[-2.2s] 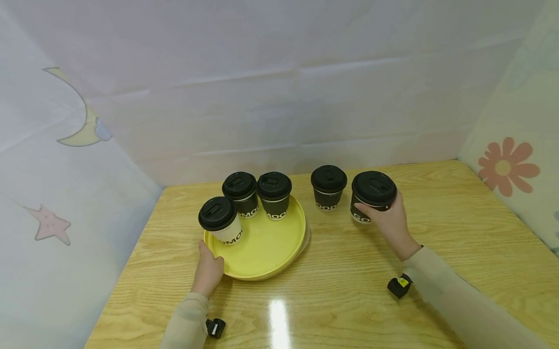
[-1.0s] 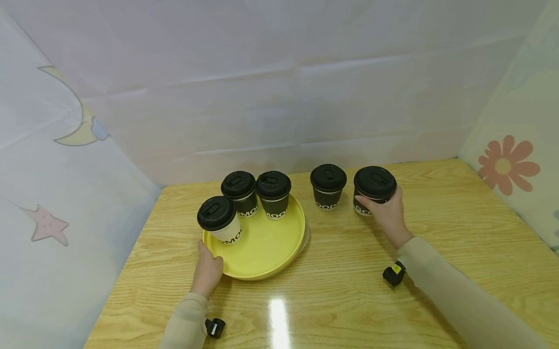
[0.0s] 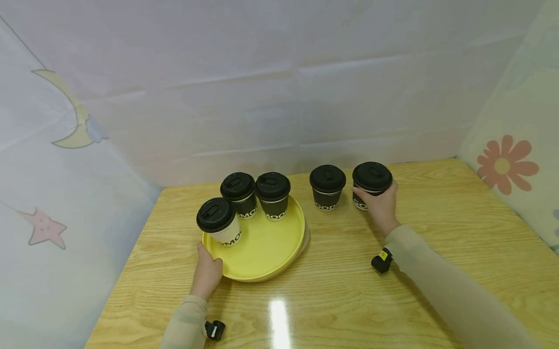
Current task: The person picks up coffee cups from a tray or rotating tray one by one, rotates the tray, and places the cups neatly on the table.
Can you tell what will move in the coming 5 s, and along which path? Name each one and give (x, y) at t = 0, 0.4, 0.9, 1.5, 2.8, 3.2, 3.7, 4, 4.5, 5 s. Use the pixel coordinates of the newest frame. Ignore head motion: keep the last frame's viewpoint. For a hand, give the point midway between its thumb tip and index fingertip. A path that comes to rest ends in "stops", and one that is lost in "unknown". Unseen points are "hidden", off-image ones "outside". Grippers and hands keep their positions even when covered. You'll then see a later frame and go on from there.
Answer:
right hand: (379, 181) (377, 181) (377, 183) (376, 184) (384, 186) (391, 191) (388, 195) (385, 197) (377, 198) (363, 199)

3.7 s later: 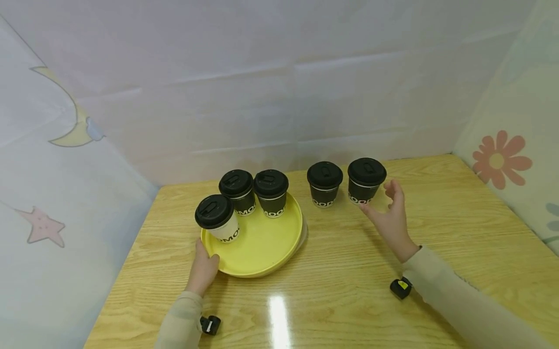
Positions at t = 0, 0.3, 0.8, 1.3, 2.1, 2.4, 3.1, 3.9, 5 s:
right hand: (384, 191) (381, 194) (373, 195) (360, 196) (347, 199) (341, 200) (331, 201) (322, 202) (306, 205)

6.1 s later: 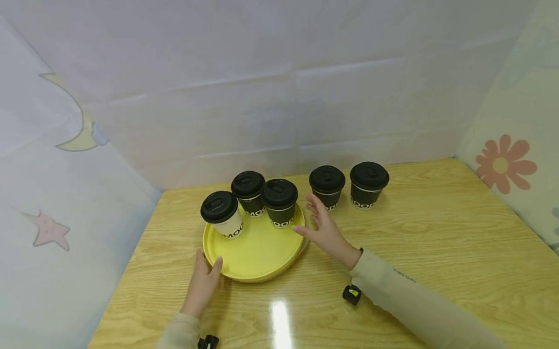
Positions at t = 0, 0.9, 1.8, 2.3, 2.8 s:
black lidded coffee cup: (280, 203) (281, 206) (284, 208) (284, 209) (284, 214)
black lidded coffee cup: (250, 193) (253, 193) (257, 193) (257, 192) (262, 192)
white coffee cup with black lid: (224, 214) (225, 212) (227, 208) (227, 209) (230, 205)

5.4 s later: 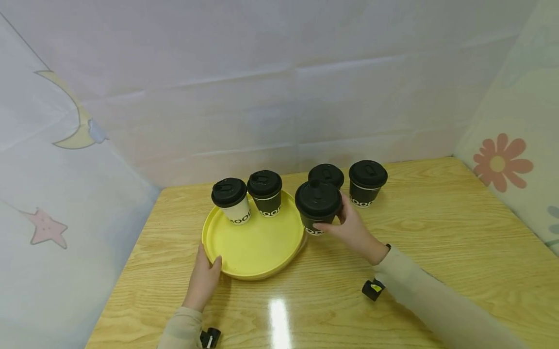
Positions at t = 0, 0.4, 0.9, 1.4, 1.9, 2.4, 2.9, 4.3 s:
black lidded coffee cup: (317, 207) (325, 208) (337, 208) (348, 209) (361, 211) (371, 211) (381, 210) (404, 203)
right hand: (327, 207) (337, 208) (346, 208) (357, 210) (369, 210) (379, 211) (387, 210) (410, 202)

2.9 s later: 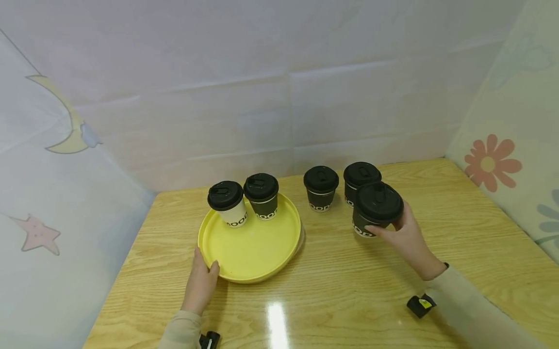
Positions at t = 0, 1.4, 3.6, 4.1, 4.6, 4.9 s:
black lidded coffee cup: (376, 210) (399, 204) (413, 191) (411, 187) (409, 186) (407, 185)
right hand: (381, 211) (404, 202) (421, 187) (421, 185) (419, 182) (418, 180)

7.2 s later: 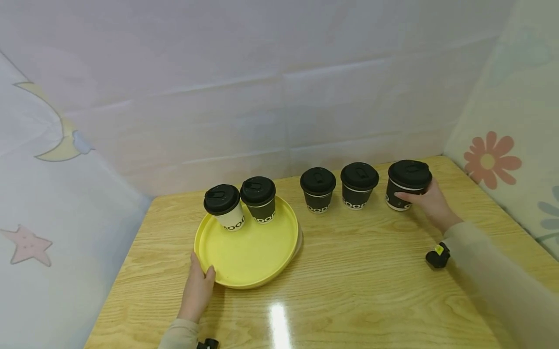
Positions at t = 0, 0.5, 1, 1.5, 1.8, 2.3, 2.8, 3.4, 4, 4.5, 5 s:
right hand: (409, 180) (417, 181) (419, 183) (424, 181) (418, 182) (414, 183) stops

